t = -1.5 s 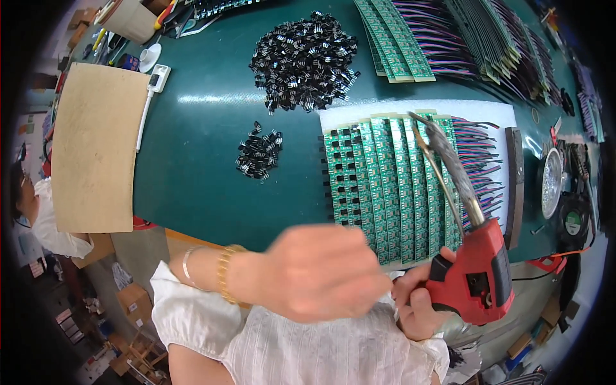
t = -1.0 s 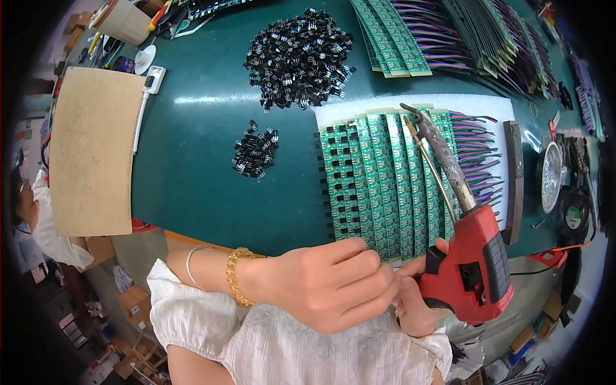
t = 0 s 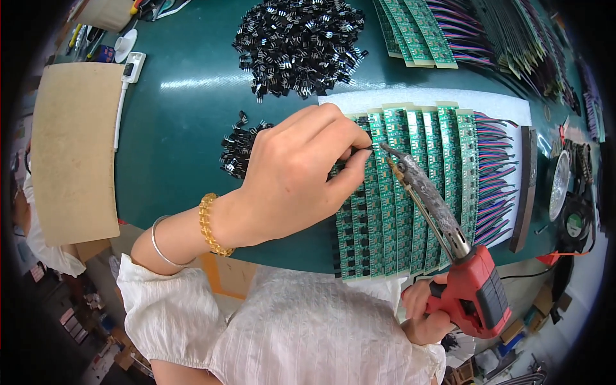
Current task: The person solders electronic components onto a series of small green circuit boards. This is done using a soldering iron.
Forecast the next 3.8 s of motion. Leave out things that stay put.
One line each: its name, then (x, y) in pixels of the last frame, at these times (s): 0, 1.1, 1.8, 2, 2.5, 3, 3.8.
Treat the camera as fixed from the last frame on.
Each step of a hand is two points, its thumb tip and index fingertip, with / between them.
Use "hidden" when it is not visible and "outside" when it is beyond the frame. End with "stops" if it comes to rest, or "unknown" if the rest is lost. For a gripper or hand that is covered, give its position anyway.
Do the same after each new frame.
red soldering gun: (466, 262) (469, 270) (492, 261) (487, 264) (491, 258) (485, 244) (486, 282)
right hand: (436, 331)/(441, 269) (445, 322)/(446, 265) (463, 322)/(468, 260) (458, 324)/(461, 264) (420, 305)/(454, 258) (408, 285)/(450, 251) (419, 316)/(439, 270)

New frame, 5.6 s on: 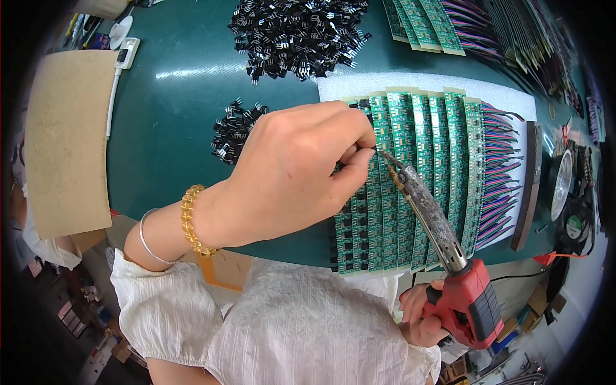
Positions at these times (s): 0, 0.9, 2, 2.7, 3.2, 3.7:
red soldering gun: (461, 271) (483, 264) (485, 265) (485, 252) (489, 275) (458, 274)
small black three-pin component: hidden hidden (237, 85) (316, 123) (371, 156) (374, 160)
left hand: (355, 150)/(361, 145) (358, 148)/(361, 142) (235, 96)/(231, 90) (378, 309)/(399, 295) (354, 163)/(361, 157) (360, 161)/(369, 155)
right hand: (428, 342)/(434, 279) (451, 326)/(453, 266) (444, 320)/(456, 264) (408, 290)/(446, 255) (402, 289)/(423, 259) (409, 317)/(415, 306)

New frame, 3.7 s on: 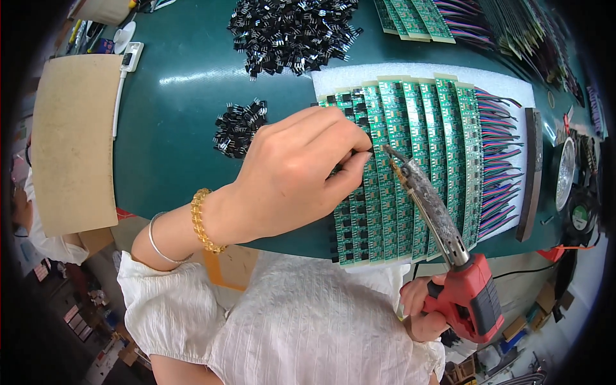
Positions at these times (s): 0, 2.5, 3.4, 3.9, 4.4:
red soldering gun: (463, 268) (467, 274) (463, 267) (480, 257) (473, 261)
right hand: (414, 313)/(419, 301) (435, 335)/(439, 275) (422, 336)/(431, 269) (457, 339)/(455, 265) (449, 324)/(451, 262)

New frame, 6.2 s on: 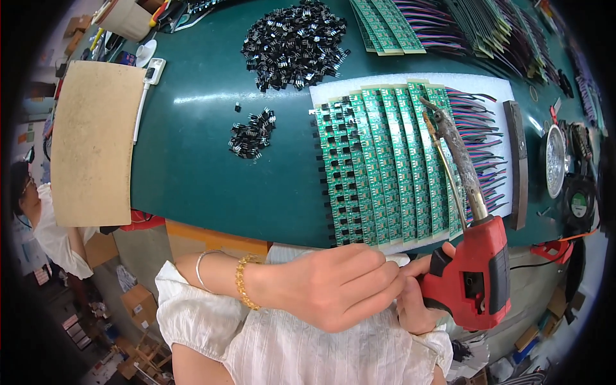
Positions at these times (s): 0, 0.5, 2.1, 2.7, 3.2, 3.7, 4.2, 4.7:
red soldering gun: (481, 235) (489, 261) (455, 268) (458, 275) (459, 272) (462, 278) (559, 297) (518, 260)
small black three-pin component: hidden (361, 158) (362, 159) (360, 159) (361, 159) (361, 158) (349, 161) (360, 158)
left hand: (374, 291)/(390, 275) (350, 167)/(354, 158) (351, 162)/(356, 156) (349, 162)/(353, 157) (351, 163)/(354, 158) (350, 161)/(354, 156) (331, 163)/(333, 158) (232, 101)/(230, 97)
right hand: (410, 273)/(411, 266) (429, 293)/(446, 255) (431, 332)/(426, 280) (426, 338)/(432, 279) (432, 332)/(432, 277) (437, 332)/(432, 276) (524, 313)/(542, 276) (493, 312)/(498, 257)

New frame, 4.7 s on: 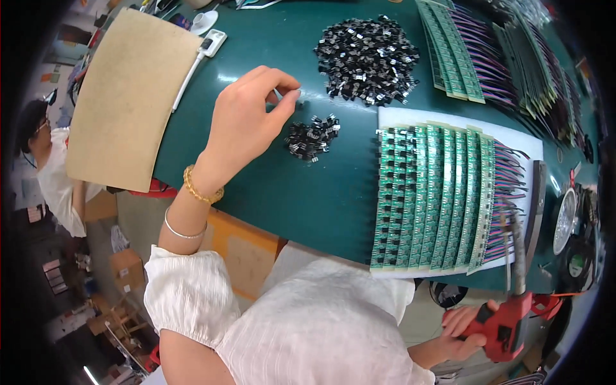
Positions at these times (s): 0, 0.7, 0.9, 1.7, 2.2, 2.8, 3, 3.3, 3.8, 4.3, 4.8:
red soldering gun: (515, 301) (462, 299) (458, 298) (483, 294) (484, 294) (458, 312) (458, 309) (461, 310) (484, 290) (486, 292) (474, 317)
small black three-pin component: (300, 105) (305, 100) (312, 108) hidden hidden (406, 195) stops
left hand: (295, 93)/(293, 89) (293, 104)/(294, 98) (297, 110)/(301, 103) (390, 315)/(407, 302) (393, 228)/(406, 227) (393, 194)/(400, 189) (395, 194)/(403, 189) (393, 194)/(402, 192) (385, 313)/(408, 306) (388, 279)/(404, 274) (393, 193)/(402, 189)
right hand: (484, 344)/(498, 296) (422, 361)/(432, 303) (415, 355)/(430, 300) (414, 315)/(451, 288) (412, 324)/(463, 288) (431, 357)/(446, 304) (420, 359)/(438, 307) (424, 352)/(440, 306) (414, 327)/(456, 292) (407, 316)/(454, 288) (432, 358)/(455, 306)

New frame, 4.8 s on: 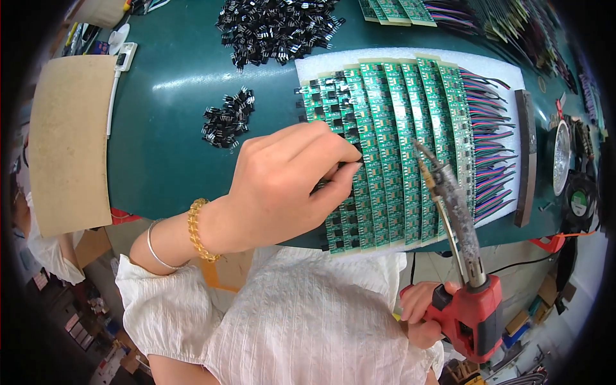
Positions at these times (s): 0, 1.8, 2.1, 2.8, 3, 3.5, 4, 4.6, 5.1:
red soldering gun: (476, 287) (466, 281) (463, 277) (495, 257) (495, 257) (488, 261) (482, 236) (476, 234) (490, 278)
small black three-pin component: hidden hidden hidden hidden (212, 107) (204, 103) hidden hidden (365, 173)
left hand: (346, 162)/(353, 155) (345, 162)/(350, 158) (346, 160)/(348, 156) (200, 95)/(201, 87) (204, 112)/(206, 101) (201, 110)/(197, 104) (381, 299)/(405, 286) (363, 292)/(382, 279) (348, 174)/(355, 170)
right hand: (435, 339)/(452, 275) (432, 341)/(438, 278) (435, 335)/(440, 275) (466, 319)/(468, 259) (464, 319)/(466, 257) (458, 319)/(461, 256) (401, 288)/(440, 241) (390, 282)/(430, 241) (424, 329)/(450, 264)

